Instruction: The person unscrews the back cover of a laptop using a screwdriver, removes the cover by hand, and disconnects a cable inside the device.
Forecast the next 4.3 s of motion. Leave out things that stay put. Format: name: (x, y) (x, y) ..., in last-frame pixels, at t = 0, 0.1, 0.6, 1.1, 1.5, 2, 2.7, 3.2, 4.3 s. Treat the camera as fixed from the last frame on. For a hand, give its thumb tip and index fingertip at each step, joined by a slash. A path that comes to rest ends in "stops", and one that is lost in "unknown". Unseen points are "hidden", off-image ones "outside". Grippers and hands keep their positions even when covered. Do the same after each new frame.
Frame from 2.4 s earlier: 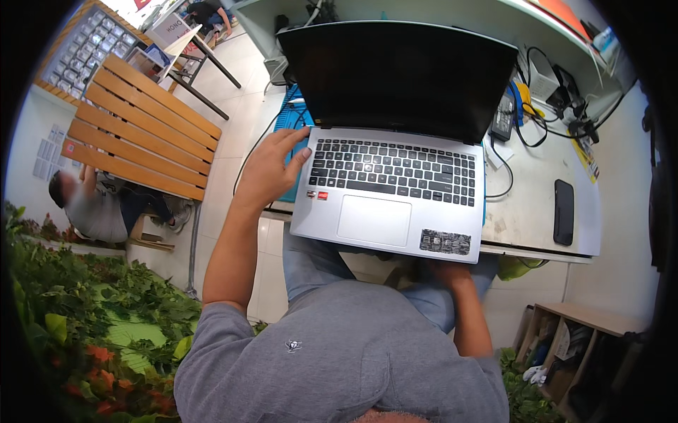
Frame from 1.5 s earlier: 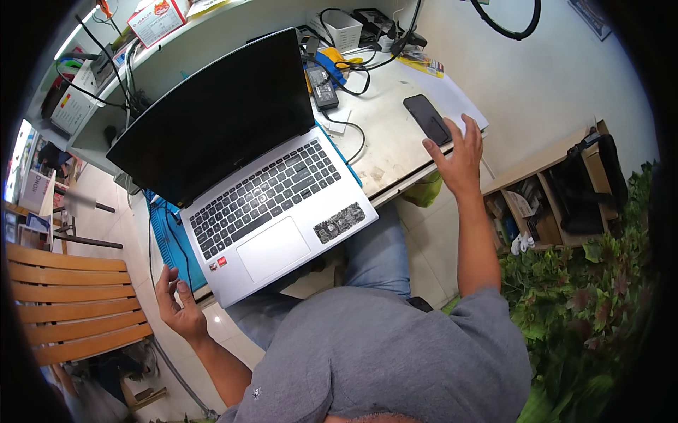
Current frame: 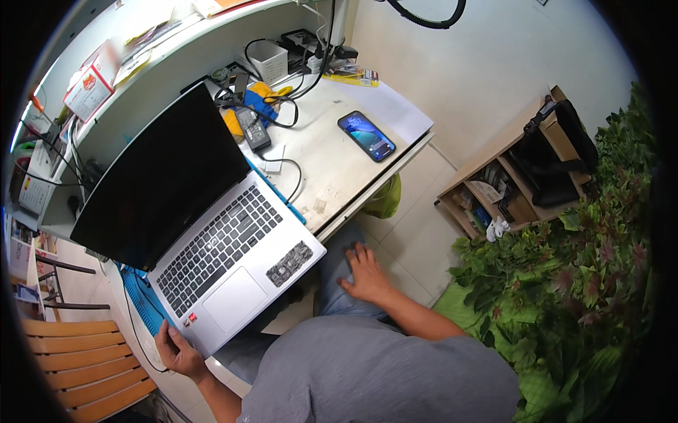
thin black charging cable: (139, 288) (139, 288) (139, 288) (139, 288) (151, 286) (152, 274) (149, 273) (150, 280) (156, 278)
left hand: (168, 331)/(163, 321) (167, 331)/(161, 322) (154, 325)/(148, 316) (162, 312)/(155, 301) (153, 304)/(150, 288) (144, 283)/(139, 275) (151, 283)/(139, 277) (151, 289)/(147, 282) (154, 286)/(151, 281)
right hand: (341, 280)/(349, 252) (336, 280)/(342, 248) (302, 241)/(301, 219) (304, 238)/(304, 219) (318, 224)/(316, 205) (345, 251)/(346, 231) (309, 204)/(313, 202) (272, 176)/(274, 177) (276, 175)/(276, 173)

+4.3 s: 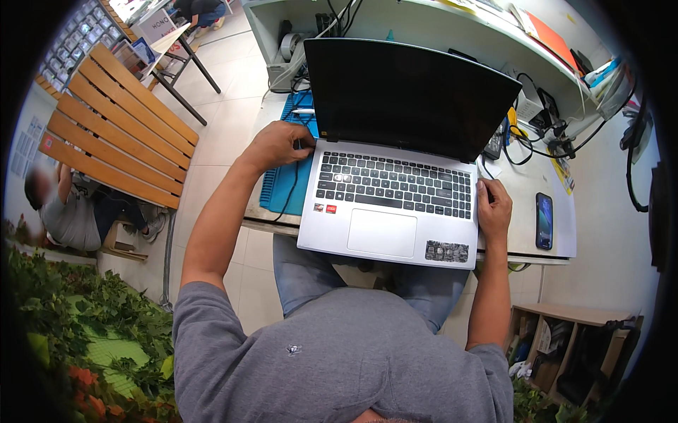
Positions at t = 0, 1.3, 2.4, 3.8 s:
silver laptop with black underside: (395, 167) (395, 167) (398, 201) (395, 187)
thin black charging cable: (306, 146) (307, 145) (293, 153) (293, 153)
left hand: (308, 151)/(310, 144) (302, 148)/(304, 139) (326, 259)/(332, 244) (316, 205)/(317, 193)
right hand: (482, 184)/(481, 183) (487, 184)/(485, 183) (438, 247)/(425, 235) (459, 193)/(458, 201)

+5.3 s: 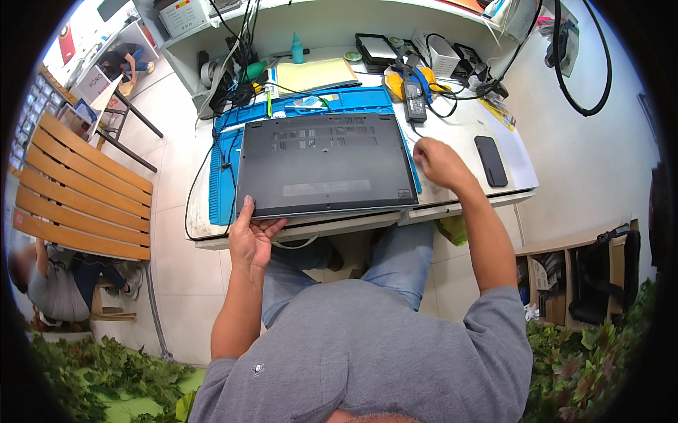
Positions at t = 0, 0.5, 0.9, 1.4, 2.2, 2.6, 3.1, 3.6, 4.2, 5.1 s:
yellow and black screwdriver: hidden hidden hidden hidden hidden (245, 95) (235, 56) (210, 117) (213, 103) (225, 97)
left hand: (245, 197)/(261, 197) (246, 210)/(260, 207) (257, 228)/(270, 246) (218, 150)/(226, 155) (261, 89)/(260, 79) (249, 101)/(247, 85) (234, 51)/(219, 39) (212, 104)/(195, 82) (224, 106)/(198, 78) (234, 98)/(225, 74)
right hand: (419, 158)/(419, 157) (453, 73)/(454, 77) (438, 198)/(445, 210) (399, 251)/(416, 227) (404, 221)/(409, 207) (397, 235)/(402, 215) (330, 296)/(336, 295) (330, 274)/(334, 270) (347, 205)/(342, 195) (370, 68)/(378, 92)

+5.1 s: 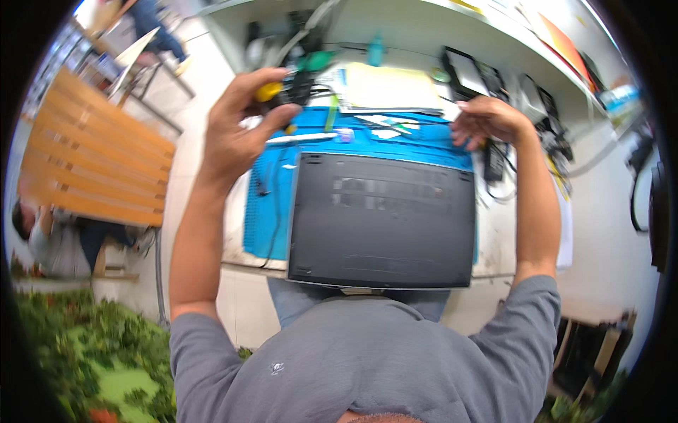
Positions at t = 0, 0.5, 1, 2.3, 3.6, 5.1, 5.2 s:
yellow and black screwdriver: (282, 112) (272, 119) (265, 119) (272, 125) (283, 111) (278, 101) (280, 106)
black power adapter with cord: (494, 161) (490, 152) (429, 86) hidden (404, 74) stops
left hand: (293, 114)/(285, 77) (275, 111)/(267, 77) (277, 113)/(266, 82) (296, 129)/(278, 90) (306, 146)/(296, 142) (312, 142)/(311, 132) (312, 145)/(312, 135)
right hand: (461, 104)/(459, 131) (483, 183)/(505, 152) (436, 69)/(427, 80) (353, 60)/(360, 58) (239, 109)/(246, 89) (442, 130)/(437, 123) (453, 132)/(449, 124)

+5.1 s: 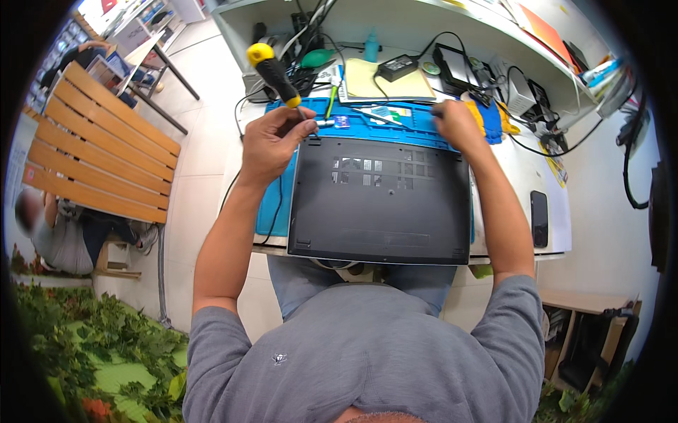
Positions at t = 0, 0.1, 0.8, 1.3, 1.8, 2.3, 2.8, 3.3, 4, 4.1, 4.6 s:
yellow and black screwdriver: (282, 87) (284, 92) (322, 103) (325, 90) (328, 84) (321, 86) (306, 79) (345, 88) (394, 108) (402, 102) (390, 93)
left hand: (312, 123)/(311, 115) (312, 126)/(312, 118) (333, 133)/(335, 127) (336, 132)/(328, 128) (348, 133)/(337, 129) (342, 133)/(334, 126) (336, 117)/(334, 109) (368, 128)/(369, 117) (398, 142)/(400, 133) stops
right hand: (434, 119)/(429, 113) (445, 122)/(441, 115) (309, 87)/(308, 58) (307, 90)/(300, 65) (299, 86)/(299, 67) (294, 84)/(296, 69) (345, 139)/(346, 129) (449, 121)/(444, 114) (401, 97)/(392, 67) (410, 101)/(394, 66) (383, 93)/(377, 74)

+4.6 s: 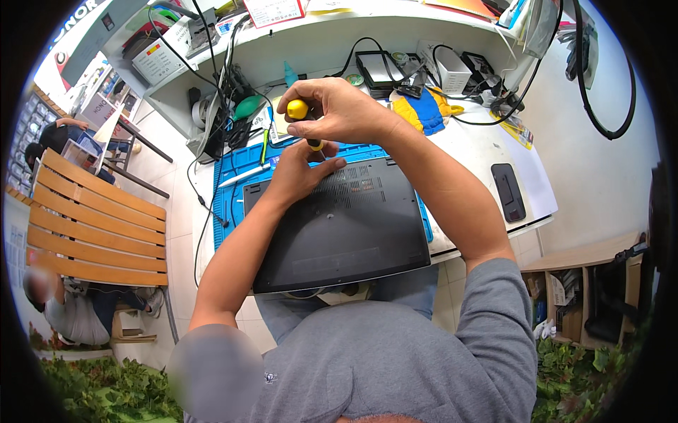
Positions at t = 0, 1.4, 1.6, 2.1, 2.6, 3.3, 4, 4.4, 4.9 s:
yellow and black screwdriver: (307, 123) (316, 103) (349, 111) (363, 126) (370, 105) (357, 117) (341, 81) (400, 109) (404, 100)
left hand: (340, 163)/(338, 156) (346, 141)/(345, 132) (367, 150)/(368, 142) (374, 160)/(375, 152) (378, 155)/(369, 152) (376, 150)/(368, 147) (369, 112)/(366, 111) (405, 144)/(406, 138) (404, 145)/(405, 141)
right hand: (289, 130)/(283, 112) (370, 136)/(369, 131) (377, 124)/(374, 118) (354, 119)/(343, 86) (344, 106)/(342, 83) (364, 89)/(357, 78) (373, 123)/(371, 115) (399, 104)/(394, 67) (393, 102)/(409, 79)

